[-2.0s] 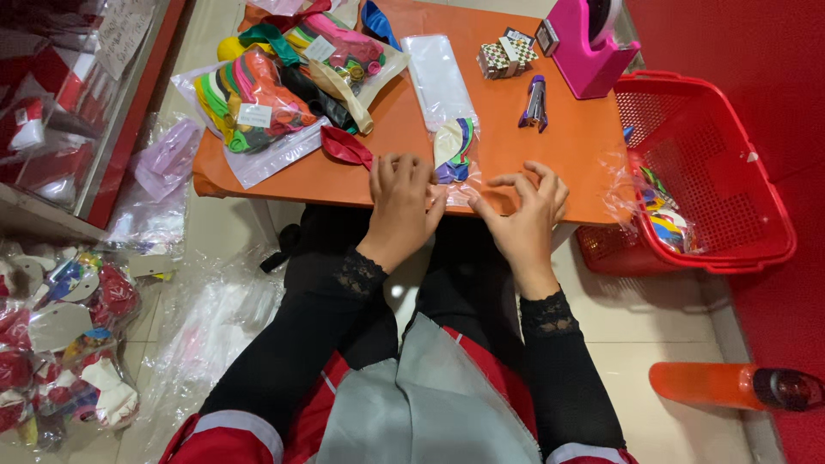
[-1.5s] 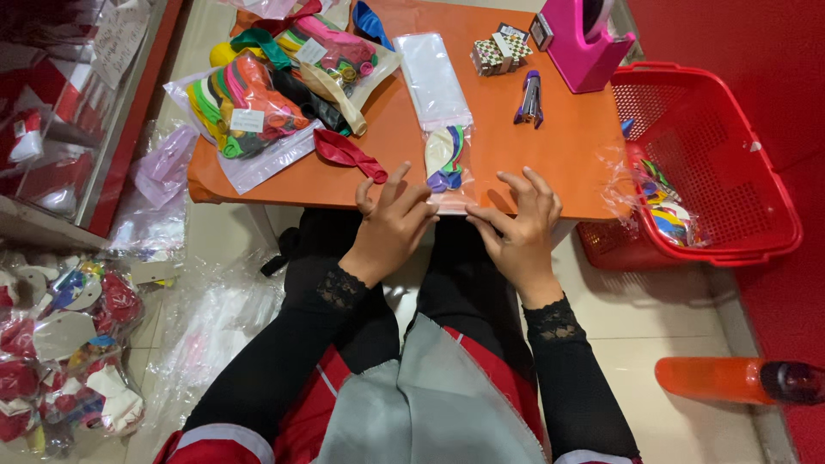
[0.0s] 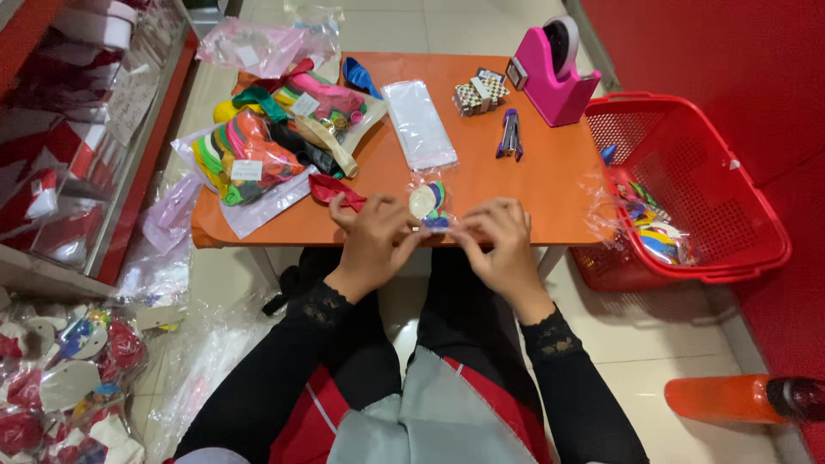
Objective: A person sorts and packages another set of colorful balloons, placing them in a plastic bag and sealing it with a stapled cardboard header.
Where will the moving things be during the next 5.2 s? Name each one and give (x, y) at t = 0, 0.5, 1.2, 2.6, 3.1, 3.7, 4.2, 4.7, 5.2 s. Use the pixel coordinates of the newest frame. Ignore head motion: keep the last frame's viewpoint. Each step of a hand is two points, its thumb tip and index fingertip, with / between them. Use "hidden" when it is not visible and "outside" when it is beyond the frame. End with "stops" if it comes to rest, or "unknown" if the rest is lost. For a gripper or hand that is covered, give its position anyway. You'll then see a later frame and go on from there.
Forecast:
small clear bag of balloons: (432, 202) (434, 124) (417, 120) (425, 130) (425, 130) (425, 135) stops
checkered cardboard header card: hidden (483, 73) (484, 84) (422, 77) (424, 82) (427, 94) stops
left hand: (429, 239)/(423, 235) (427, 103)/(427, 108) (400, 81)/(400, 88) (424, 98)/(421, 95) (424, 99)/(422, 96) (429, 104)/(425, 104) stops
right hand: (453, 238)/(460, 238) (458, 106)/(460, 109) (492, 88)/(504, 83) (435, 81)/(439, 65) (437, 85)/(437, 87) (440, 93)/(441, 93) (440, 94)/(443, 95) (434, 92)/(438, 94) (435, 89)/(437, 93)

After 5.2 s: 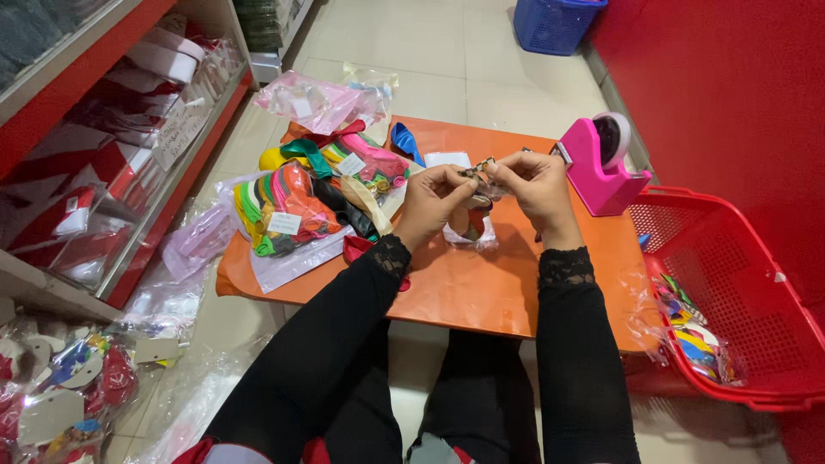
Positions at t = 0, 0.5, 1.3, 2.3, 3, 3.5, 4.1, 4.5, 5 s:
small clear bag of balloons: (470, 215) (473, 212) (468, 209) (467, 194) (467, 201) (472, 204) (475, 202) (471, 189) (473, 204)
checkered cardboard header card: (481, 175) (484, 169) (478, 158) (484, 169) (478, 158) (480, 158) (483, 178) stops
right hand: (489, 170)/(491, 174) (500, 171)/(496, 168) (498, 169)/(507, 142) (483, 190)/(485, 169) (485, 169)/(490, 148) (483, 168)/(488, 161) (490, 165)/(486, 159) (485, 173)/(493, 169) (485, 173)/(493, 169)

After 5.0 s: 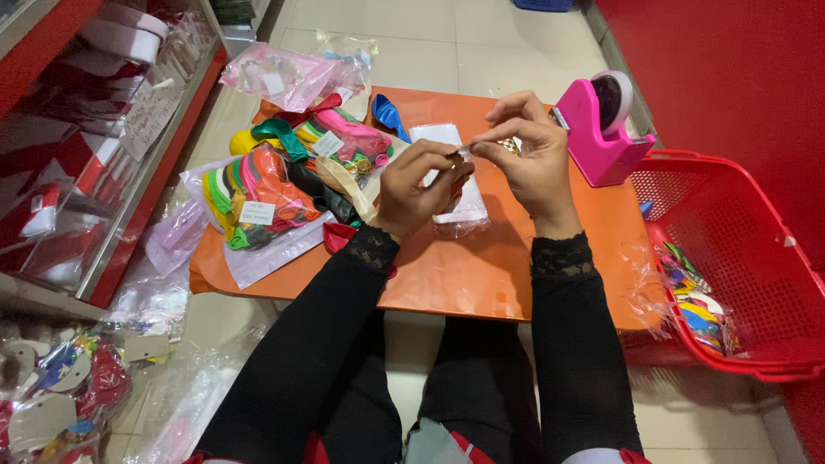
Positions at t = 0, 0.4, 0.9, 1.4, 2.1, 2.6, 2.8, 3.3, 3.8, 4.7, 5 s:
checkered cardboard header card: (464, 151) (468, 141) (465, 132) (468, 128) (456, 128) (453, 133) (453, 134) (451, 133) (455, 133) stops
left hand: (461, 170)/(451, 173) (461, 159)/(460, 159) (457, 153)/(455, 151) (447, 147)/(446, 145) (432, 131)/(436, 137) (430, 130)/(431, 139) (430, 132)/(432, 140) (430, 131)/(430, 142) (453, 146)/(443, 138) (448, 139)/(444, 141) (459, 152)/(451, 149)
right hand: (468, 147)/(477, 143) (478, 132)/(472, 133) (482, 132)/(480, 132) (481, 134)/(482, 117) (466, 144)/(472, 111) (462, 149)/(467, 118) (461, 149)/(468, 118) (458, 149)/(465, 119) (465, 148)/(471, 118) (466, 138)/(466, 128) (472, 138)/(471, 131)

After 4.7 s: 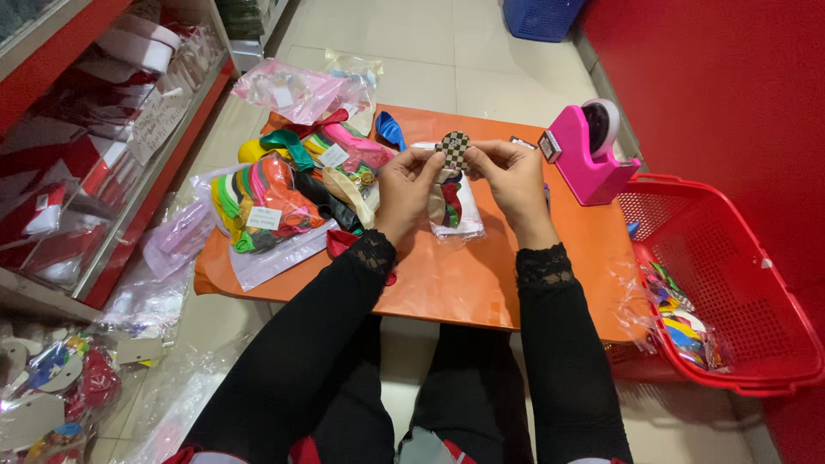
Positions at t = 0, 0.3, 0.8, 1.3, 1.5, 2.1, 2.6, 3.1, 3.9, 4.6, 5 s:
small clear bag of balloons: (446, 200) (452, 203) (457, 205) (460, 210) (464, 215) (470, 220) (473, 218) (481, 221) (457, 212) (568, 181) (722, 292)
checkered cardboard header card: (454, 150) (458, 153) (490, 191) (492, 197) (495, 200) (500, 200) (500, 201) (506, 204) (460, 151) (622, 152) (762, 291)
purple stapler: (547, 195) (543, 194) (538, 193) (566, 199) (536, 207) (526, 195) (531, 195) (534, 191) (524, 207) (534, 230) (534, 230)
left hand: (450, 156)/(446, 157) (459, 168)/(452, 165) (470, 197)/(472, 200) (475, 203)/(473, 207) (481, 208)/(480, 211) (489, 207)/(487, 208) (495, 218)/(490, 211) (493, 218)/(485, 224) (451, 166)/(444, 181) (468, 195)/(474, 184) (434, 167)/(438, 165)
right hand: (467, 155)/(467, 146) (472, 156)/(472, 149) (527, 202)/(550, 205) (616, 232)/(574, 190) (581, 248)/(539, 199) (570, 214)/(520, 188) (581, 204)/(528, 192) (572, 198)/(522, 189) (514, 207)/(541, 215) (632, 155)/(621, 170) (760, 297)/(808, 283)

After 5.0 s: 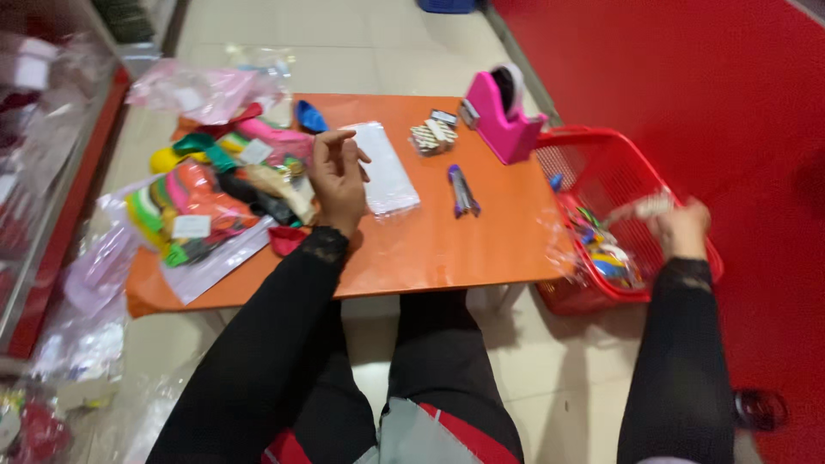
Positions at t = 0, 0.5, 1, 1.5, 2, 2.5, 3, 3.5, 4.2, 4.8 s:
small clear bag of balloons: (628, 214) (590, 259) stops
cream balloon: (280, 188) (283, 179) (286, 170) (235, 150) (261, 153) (292, 160) (298, 148) (156, 176) (193, 150) (262, 141)
red balloon: (286, 240) (286, 240) (286, 240) (286, 240) (279, 206) (293, 160) (298, 189) (313, 176) (331, 161) (331, 161)
green balloon: (205, 150) (205, 150) (205, 150) (205, 150) (205, 150) (205, 150) (205, 150) (205, 150) (234, 130) (255, 160)
left hand: (348, 142)/(352, 139) (265, 101)/(240, 92) (228, 123)/(233, 133) (208, 120)/(213, 121) (255, 138)/(215, 115) (290, 136)/(299, 112) (323, 152)/(302, 127) (120, 189)/(90, 194) (169, 149)/(141, 136) (215, 123)/(261, 125)
right hand: (656, 211)/(689, 192) (438, 119)/(435, 105) (289, 171)/(292, 171) (294, 198)/(295, 196) (284, 193)/(287, 196) (311, 138)/(313, 158) (318, 155)/(311, 149) (295, 154)/(285, 145) (255, 132)/(257, 135) (270, 159)/(277, 164)

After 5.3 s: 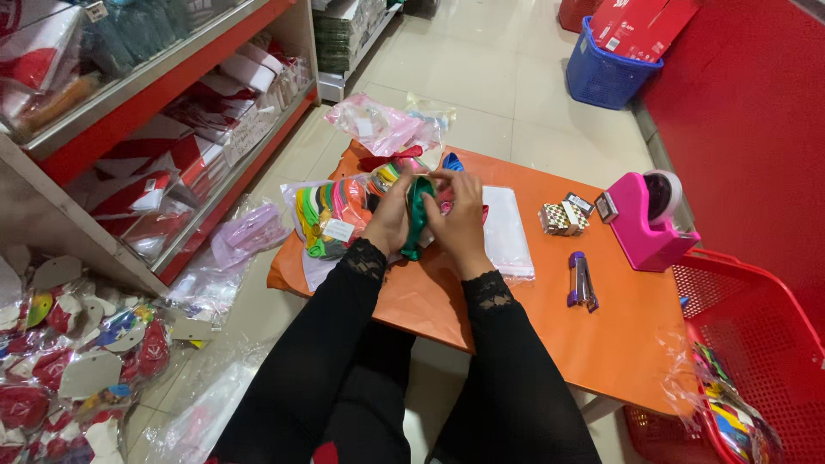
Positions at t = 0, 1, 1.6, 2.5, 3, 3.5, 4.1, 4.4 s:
red balloon: (485, 214) (485, 214) hidden hidden hidden (469, 230) (440, 199) (439, 199)
green balloon: (418, 210) (342, 160) (392, 171) (392, 169) (425, 177) (404, 166) (420, 175) (425, 172)
black balloon: (401, 221) (414, 219) (438, 191) (434, 194) (439, 182) (423, 184) (425, 183) (430, 181)
green balloon: (407, 245) (407, 245) (452, 206) (419, 227) (445, 257) stops
left hand: (413, 159)/(434, 173) (328, 155)/(303, 140) (376, 151)/(373, 135) (374, 154)/(368, 136) (449, 177)/(417, 143) (409, 166)/(392, 134) (435, 172)/(376, 128) (436, 176)/(390, 135)
right hand: (426, 200)/(431, 183) (397, 219)/(404, 218) (463, 174)/(464, 191) (443, 193)/(441, 191) (439, 185)/(439, 181) (467, 225)/(482, 219) (452, 184)/(450, 183) (441, 183)/(451, 185)

